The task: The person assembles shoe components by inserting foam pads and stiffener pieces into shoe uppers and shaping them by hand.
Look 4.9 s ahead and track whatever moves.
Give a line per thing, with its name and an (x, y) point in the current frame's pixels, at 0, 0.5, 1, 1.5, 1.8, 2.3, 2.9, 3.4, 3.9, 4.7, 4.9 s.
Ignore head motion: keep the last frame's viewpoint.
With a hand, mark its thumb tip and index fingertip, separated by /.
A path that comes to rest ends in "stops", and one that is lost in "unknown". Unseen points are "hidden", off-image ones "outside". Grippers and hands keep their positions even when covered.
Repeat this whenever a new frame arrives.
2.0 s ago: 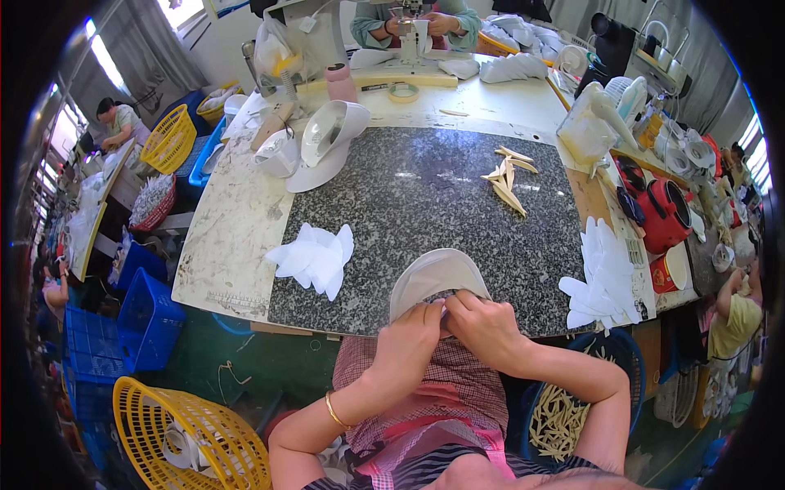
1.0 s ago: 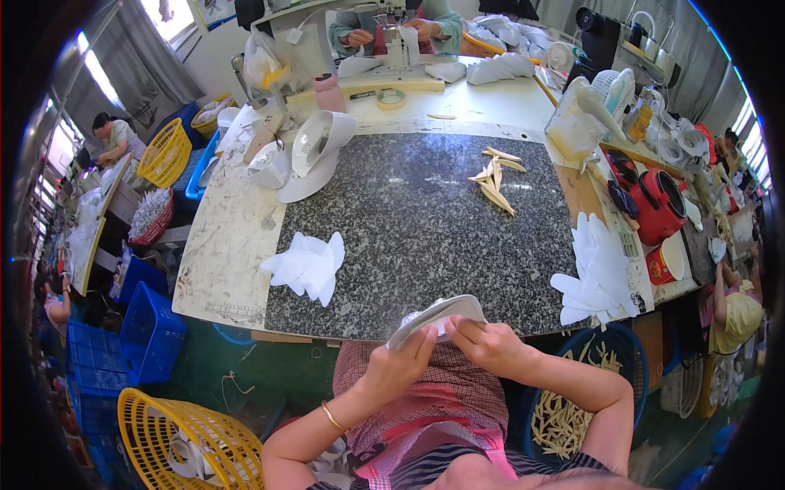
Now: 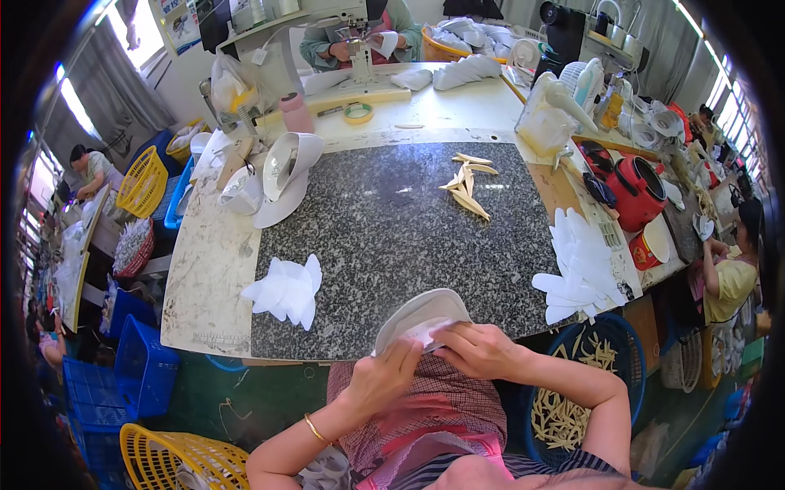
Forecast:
white shoe upper with sparkly bow: (422, 318) (426, 314) (466, 321) (462, 325) (461, 323) (458, 318) (437, 312) (431, 321) (435, 329) (455, 326) (446, 322)
left hand: (406, 362)/(416, 344) (417, 357)/(420, 338) (420, 358)/(417, 351) (427, 360)/(425, 354) (441, 359)/(443, 350) (453, 343)/(439, 343) (422, 335)/(423, 321) (413, 348)/(417, 329) (404, 367)/(413, 345) (440, 380)/(447, 374) (427, 381)/(438, 372)
right hand: (441, 362)/(431, 341) (441, 364)/(434, 346) (478, 354)/(466, 330) (484, 337)/(463, 322) (477, 339)/(456, 322) (482, 333)/(475, 322) (458, 334)/(446, 317) (468, 334)/(465, 326) (481, 350)/(467, 345) (460, 350)/(454, 331) (460, 351)/(453, 342)

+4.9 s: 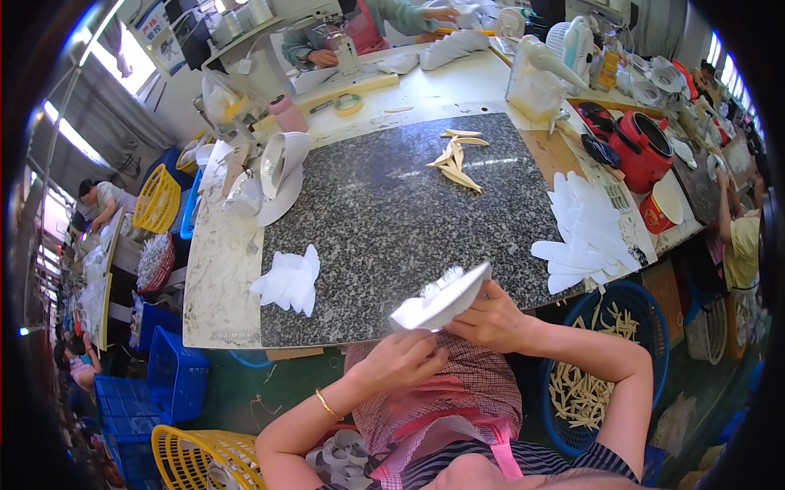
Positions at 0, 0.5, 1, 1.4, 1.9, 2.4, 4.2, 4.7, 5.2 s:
white shoe upper with sparkly bow: (442, 300) (391, 304) (406, 307) (410, 308) (386, 307) (400, 297) (411, 284) (410, 304) (413, 321)
left hand: (428, 361)/(437, 351) (404, 347)/(403, 316) (412, 341)/(406, 321) (405, 341)/(405, 324) (383, 350)/(382, 324) (417, 348)/(402, 320) (385, 332)/(393, 317) (382, 337)/(387, 328) (393, 336)/(396, 324)
right hand: (458, 329)/(449, 320) (447, 321)/(435, 307) (460, 326)/(440, 320) (452, 338)/(433, 325) (434, 329)/(429, 329) (443, 336)/(429, 318) (439, 314)/(415, 303) (439, 343)/(413, 329) (446, 302)/(444, 294)

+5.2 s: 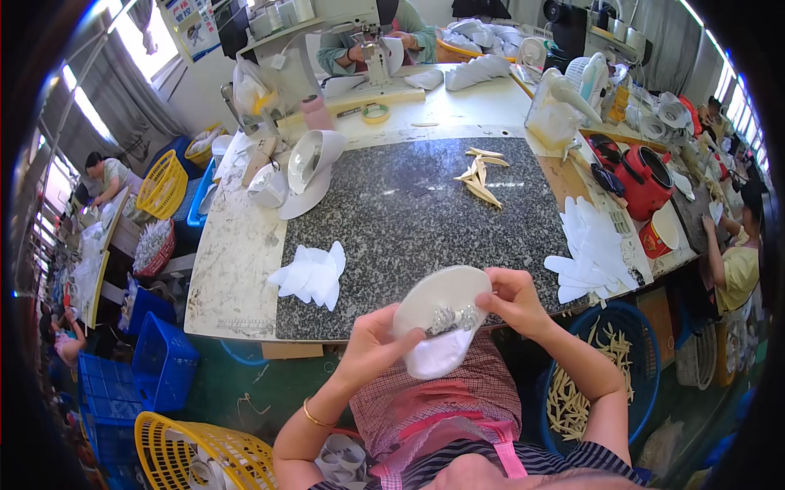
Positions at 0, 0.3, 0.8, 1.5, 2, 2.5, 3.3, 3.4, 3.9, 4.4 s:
white shoe upper with sparkly bow: (440, 318) (434, 309) (438, 287) (402, 280) (298, 460) (181, 479) hidden hidden hidden hidden
white shoe upper with sparkly bow: (314, 158) (314, 158) (314, 158) (314, 158) (314, 158) (314, 158) (309, 160) (311, 159) (334, 121) (431, 196)
white shoe upper: (304, 200) (304, 200) (304, 200) (304, 200) (304, 200) (304, 200) (312, 194) (316, 194) (319, 179) (313, 178)
left hand: (421, 331)/(423, 320) (405, 292)/(417, 297) (396, 289)/(414, 281) (410, 318)/(413, 311) (337, 472)/(324, 470) (227, 474)/(220, 477) (308, 213)/(302, 206) (314, 207)/(310, 204) (318, 213)/(320, 213) (320, 200)/(314, 187)
right hand: (472, 302)/(469, 295) (458, 274)/(451, 283) (476, 257)/(477, 238) (455, 321)/(446, 310) (428, 286)/(413, 279) (432, 288)/(415, 279) (326, 182)/(317, 171) (322, 178)/(317, 171) (344, 105)/(346, 105) (422, 160)/(422, 169)

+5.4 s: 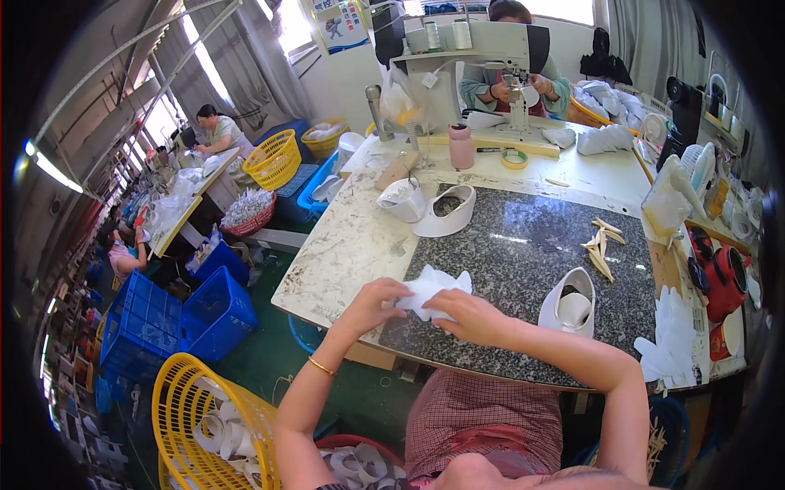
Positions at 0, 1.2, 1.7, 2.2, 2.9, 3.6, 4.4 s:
white shoe upper with sparkly bow: (568, 306) (568, 306) (568, 306) (565, 316) (568, 327) (551, 367) (521, 326)
small white curved pad: (420, 298) (573, 341) (559, 347) (553, 347) (549, 354) hidden hidden
left hand: (405, 313)/(410, 290) (543, 339)/(530, 319) (541, 339)/(518, 324) (529, 338)/(520, 325) (534, 324)/(549, 306) (545, 349)/(547, 328) (504, 345)/(515, 331)
right hand: (437, 326)/(431, 311) (595, 340)/(588, 339) (583, 349)/(579, 353) (577, 353)/(584, 347) (550, 387)/(556, 361) (578, 372)/(574, 365) (567, 343)/(587, 315)

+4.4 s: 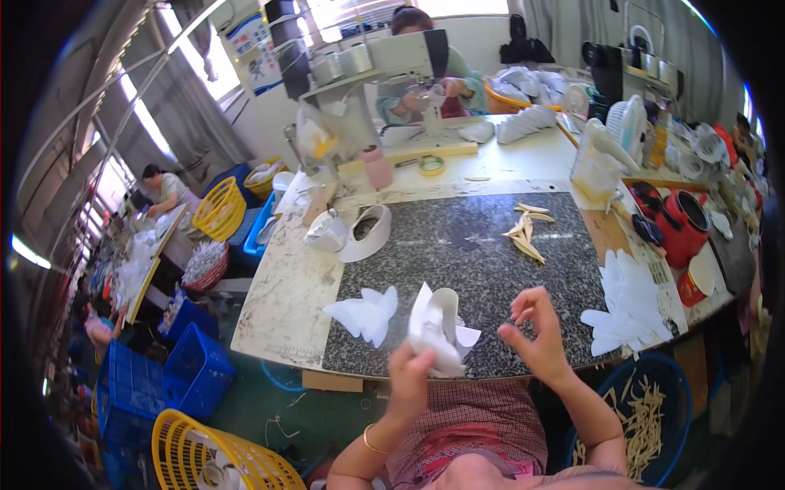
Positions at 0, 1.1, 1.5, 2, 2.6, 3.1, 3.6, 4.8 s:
white shoe upper with sparkly bow: (439, 330) (432, 324) (438, 335) (470, 322) (463, 320) (462, 352) (465, 369) (484, 320)
left hand: (423, 351)/(436, 335) (456, 335)/(465, 331) (457, 332)/(452, 337) (441, 312)/(457, 304) (479, 369)/(490, 352) (443, 354)/(445, 338) (442, 365)/(451, 350) (469, 365)/(472, 341)
right hand: (493, 335)/(510, 303) (472, 342)/(481, 330) (491, 317)/(501, 310) (508, 293)/(517, 288) (496, 368)/(491, 352) (504, 361)/(497, 355) (494, 384)/(473, 368) (499, 366)/(489, 341)

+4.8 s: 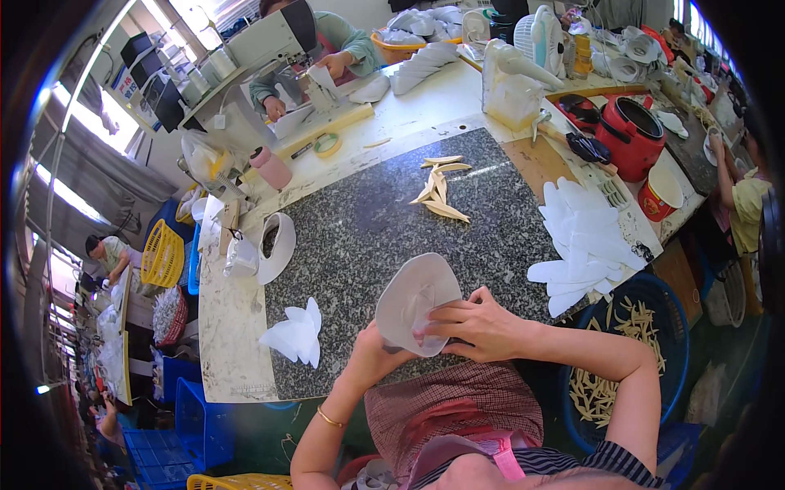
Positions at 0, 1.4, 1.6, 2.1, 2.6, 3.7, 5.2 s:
white shoe upper with sparkly bow: (418, 305) (422, 279) (422, 279) (422, 279) (422, 279) (422, 279) (410, 294)
long white stiffener strip: hidden (579, 256) (580, 254) (617, 310) (531, 313) hidden hidden
left hand: (419, 355)/(413, 329) (569, 317)/(573, 280) (569, 315)/(573, 280) (604, 322)/(595, 287) (522, 301)/(522, 294) (357, 315)/(357, 306) (410, 338)/(409, 315)
right hand: (450, 352)/(428, 329) (576, 245)/(575, 227) (577, 247)/(577, 234) (641, 275)/(636, 271) (582, 353)/(560, 343) (643, 117)/(643, 114) (640, 129)/(639, 124)

